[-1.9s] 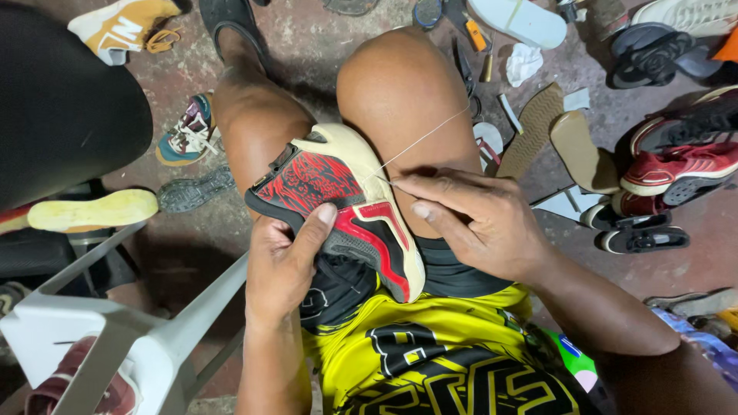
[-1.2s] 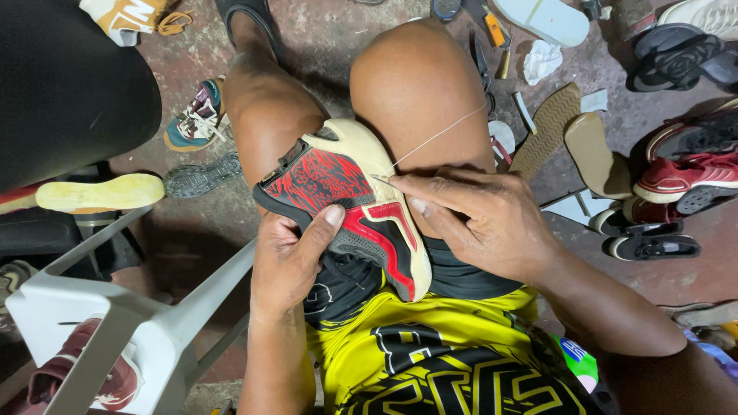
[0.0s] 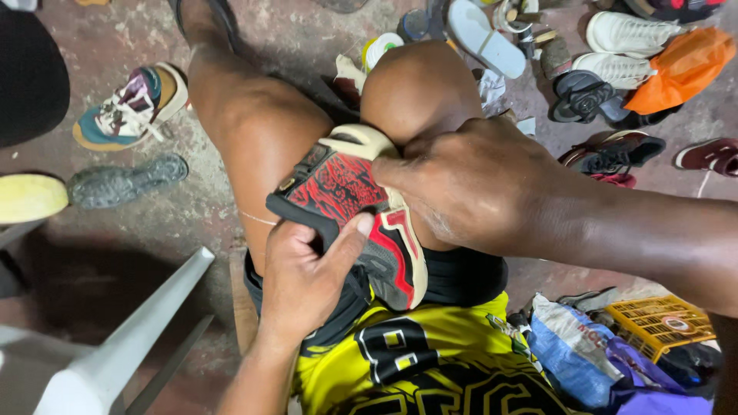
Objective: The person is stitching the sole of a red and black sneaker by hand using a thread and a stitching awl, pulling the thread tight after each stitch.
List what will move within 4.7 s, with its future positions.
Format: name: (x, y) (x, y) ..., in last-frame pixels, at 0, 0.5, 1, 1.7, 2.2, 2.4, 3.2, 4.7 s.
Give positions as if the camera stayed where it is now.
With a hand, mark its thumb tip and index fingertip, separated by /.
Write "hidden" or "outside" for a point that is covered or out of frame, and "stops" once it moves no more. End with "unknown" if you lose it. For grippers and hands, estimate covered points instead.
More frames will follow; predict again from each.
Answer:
red and black sneaker: (357, 211) (367, 218) (357, 225) (360, 226) (360, 219) (357, 219) (362, 233) (401, 226)
wooden-handled stitching awl: (437, 179) (451, 182) (429, 175) (413, 182) (412, 182) (411, 181) hidden hidden
white stitching thread: (256, 218) (252, 203) (243, 241) hidden hidden hidden (426, 177) (443, 164)
left hand: (364, 224)/(363, 211) (329, 233)/(320, 226) (311, 227)/(320, 222) (349, 213)/(356, 193) (341, 210)/(345, 200) (340, 211)/(342, 203) (299, 247)/(297, 241) (443, 232)/(445, 106)
right hand: (411, 203)/(410, 186) (447, 196)/(440, 174) (424, 190)/(428, 174) (423, 202)/(432, 182) (430, 210)/(422, 190) (406, 199)/(441, 185) (452, 183)/(518, 170) (484, 128)/(500, 133)

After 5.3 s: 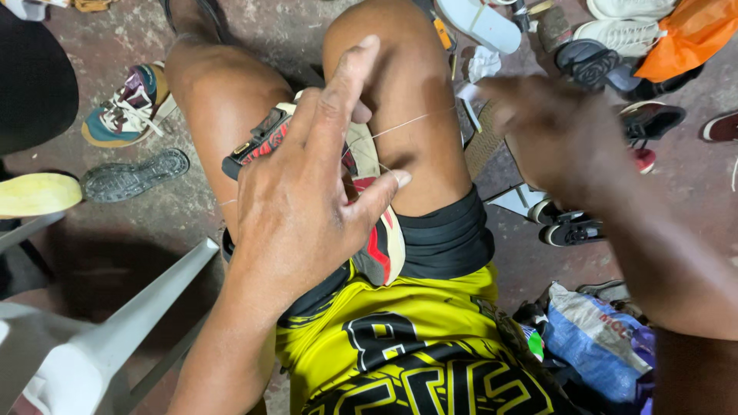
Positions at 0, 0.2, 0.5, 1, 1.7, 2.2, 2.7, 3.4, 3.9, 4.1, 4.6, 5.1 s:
red and black sneaker: (357, 190) (358, 194) (333, 179) (321, 186) (312, 191) (326, 191) (323, 181) (332, 176) (335, 175) (339, 165) (315, 173) (319, 173)
wooden-handled stitching awl: hidden hidden (459, 133) (402, 169) (386, 158) (397, 157) (393, 159) (398, 134) (470, 138) (444, 142) (348, 110) (396, 130)
white stitching thread: (401, 124) (395, 127) (412, 135) (404, 155) (216, 209) (240, 190) (227, 189) (217, 194) (410, 147) (224, 182) (226, 186) (238, 213)
left hand: (404, 185)/(360, 39) (404, 183)/(362, 45) (240, 190)/(253, 184) (286, 208)/(272, 203) (154, 237)/(137, 284) (263, 216)/(258, 201) (293, 191)/(294, 195) (278, 186)/(267, 227) (280, 200)/(277, 208) (297, 189)/(288, 156) (282, 198)/(289, 182) (186, 210)/(200, 205)
right hand: (518, 118)/(499, 92) (421, 167)/(406, 113) (444, 169)/(423, 97) (348, 205)/(366, 122) (333, 200)/(345, 119) (346, 196)/(357, 112) (343, 199)/(359, 114) (382, 186)/(394, 115) (455, 121)/(447, 137) (446, 98)/(438, 120) (301, 112)/(335, 125) (377, 65)/(372, 78)

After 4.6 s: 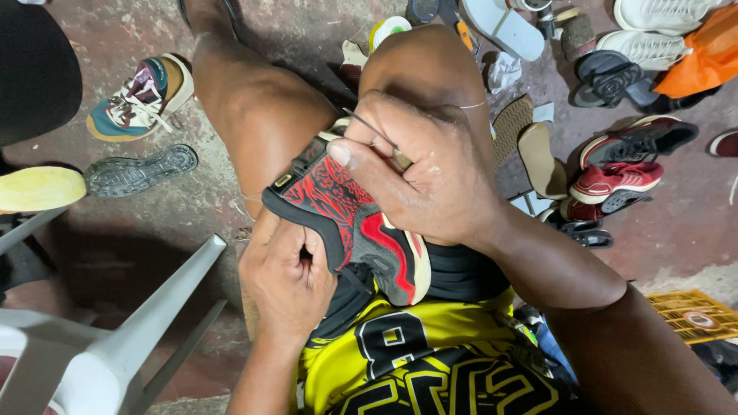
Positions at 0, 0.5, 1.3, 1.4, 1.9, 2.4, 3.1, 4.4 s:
red and black sneaker: (352, 211) (357, 212) (372, 223) (366, 213) (367, 205) (366, 203) (356, 202) (350, 228)
wooden-handled stitching awl: (392, 150) (438, 168) (494, 190) (500, 192) (424, 198) (418, 191) (404, 181) (399, 189)
white stitching thread: (248, 202) (260, 232) (458, 136) (458, 136) (458, 136) (458, 136) (458, 136) (297, 203)
left hand: (310, 224)/(318, 209) (213, 237)/(225, 228) (338, 214)/(337, 235) (333, 214)/(334, 232) (345, 225)/(354, 213) (349, 227)/(359, 214) (350, 227)/(361, 207) (267, 234)/(254, 221)
right hand: (342, 150)/(378, 165) (428, 106)/(419, 115) (527, 217)/(523, 182) (506, 226)/(499, 196) (444, 231)/(438, 189) (441, 222)/(428, 186) (452, 224)/(420, 181) (435, 206)/(423, 186)

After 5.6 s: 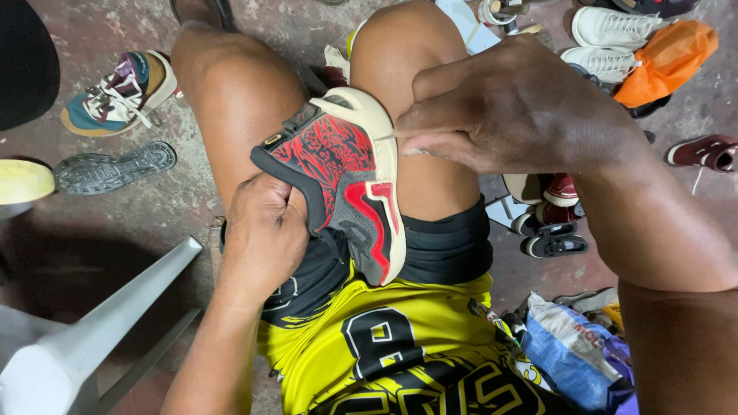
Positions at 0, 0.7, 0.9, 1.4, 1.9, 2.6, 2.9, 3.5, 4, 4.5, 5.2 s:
wooden-handled stitching awl: (392, 136) (395, 142) hidden hidden hidden hidden hidden hidden hidden (445, 175) (402, 142)
white stitching thread: hidden (391, 149) (393, 147) (399, 140) (406, 132) (436, 110) (411, 125) (262, 193) (203, 218) (446, 104) (446, 104)
left hand: (305, 179)/(320, 175) (317, 186)/(342, 166) (316, 184)/(334, 165) (308, 184)/(328, 173) (279, 202)/(285, 189) (242, 198)/(253, 179) (298, 204)/(296, 176) (231, 193)/(224, 236) (110, 216)/(122, 237) (332, 194)/(329, 180) (335, 190)/(339, 175)
right hand: (411, 160)/(414, 134) (412, 155)/(418, 136) (409, 166)/(401, 141) (377, 160)/(437, 141) (438, 139)/(503, 123) (451, 229)/(453, 225) (418, 171)/(405, 97) (378, 194)/(371, 98) (377, 192)/(382, 99) (436, 182)/(422, 137) (439, 171)/(410, 140)

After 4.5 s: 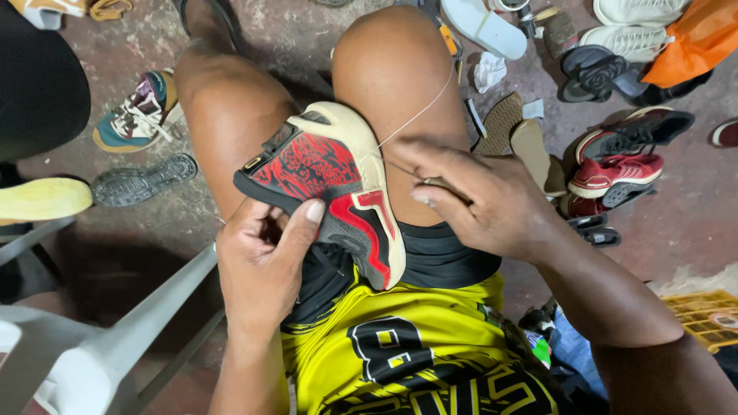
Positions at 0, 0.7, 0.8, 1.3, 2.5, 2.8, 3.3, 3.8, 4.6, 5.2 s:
red and black sneaker: (334, 190) (335, 185) (335, 185) (331, 188) (343, 187) (325, 196) (328, 195) (326, 188) (332, 192) (320, 196)
wooden-handled stitching awl: (427, 181) (380, 151) (378, 150) hidden (392, 144) (378, 145) (373, 151) (368, 148) hidden hidden
white stitching thread: (421, 112) (421, 112) (421, 112) hidden (252, 217) (218, 216) (222, 216) (220, 208) (223, 212) (383, 149)
left hand: (316, 204)/(313, 190) (320, 199)/(323, 185) (321, 200)/(324, 188) (274, 203)/(284, 192) (198, 218)/(217, 227) (292, 192)/(303, 185) (298, 196)/(325, 173) (302, 193)/(325, 174) (298, 196)/(322, 180) (255, 223)/(245, 212)
right hand: (419, 188)/(402, 144) (419, 178)/(388, 148) (430, 179)/(394, 150) (390, 170)/(391, 154) (406, 159)/(398, 138) (384, 158)/(383, 142) (390, 163)/(390, 146) (379, 160)/(389, 143) (370, 165)/(422, 147) (408, 165)/(466, 143)

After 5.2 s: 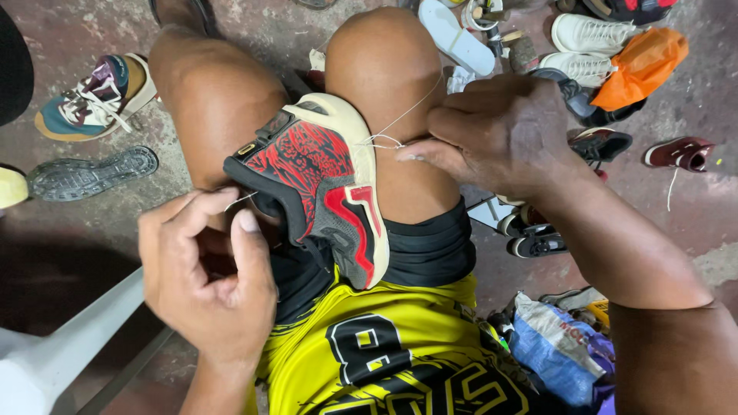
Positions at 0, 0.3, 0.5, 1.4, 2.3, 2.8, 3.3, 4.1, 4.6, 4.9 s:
red and black sneaker: (323, 184) (353, 190) (365, 198) (362, 183) (374, 181) (378, 183) (375, 183) (376, 184) (338, 191) (338, 191)
wooden-handled stitching awl: hidden hidden hidden (459, 153) hidden hidden hidden hidden (419, 166) (453, 142)
white stitching thread: (386, 141) (392, 140) (394, 144) (389, 170) (406, 128) (413, 142) (448, 79) (436, 113) (411, 161) (400, 150)
left hand: (256, 209)/(247, 197) (371, 160)/(362, 136) (376, 143)/(370, 126) (393, 182)/(401, 67) (409, 187)/(381, 40) (413, 185)/(376, 41) (406, 184)/(374, 39) (390, 176)/(369, 62) (240, 203)/(240, 183) (195, 219)/(212, 207)
right hand: (406, 159)/(463, 140) (402, 168)/(462, 142) (399, 167)/(449, 139) (398, 178)/(407, 162) (417, 108)/(429, 107) (404, 158)/(404, 127) unknown

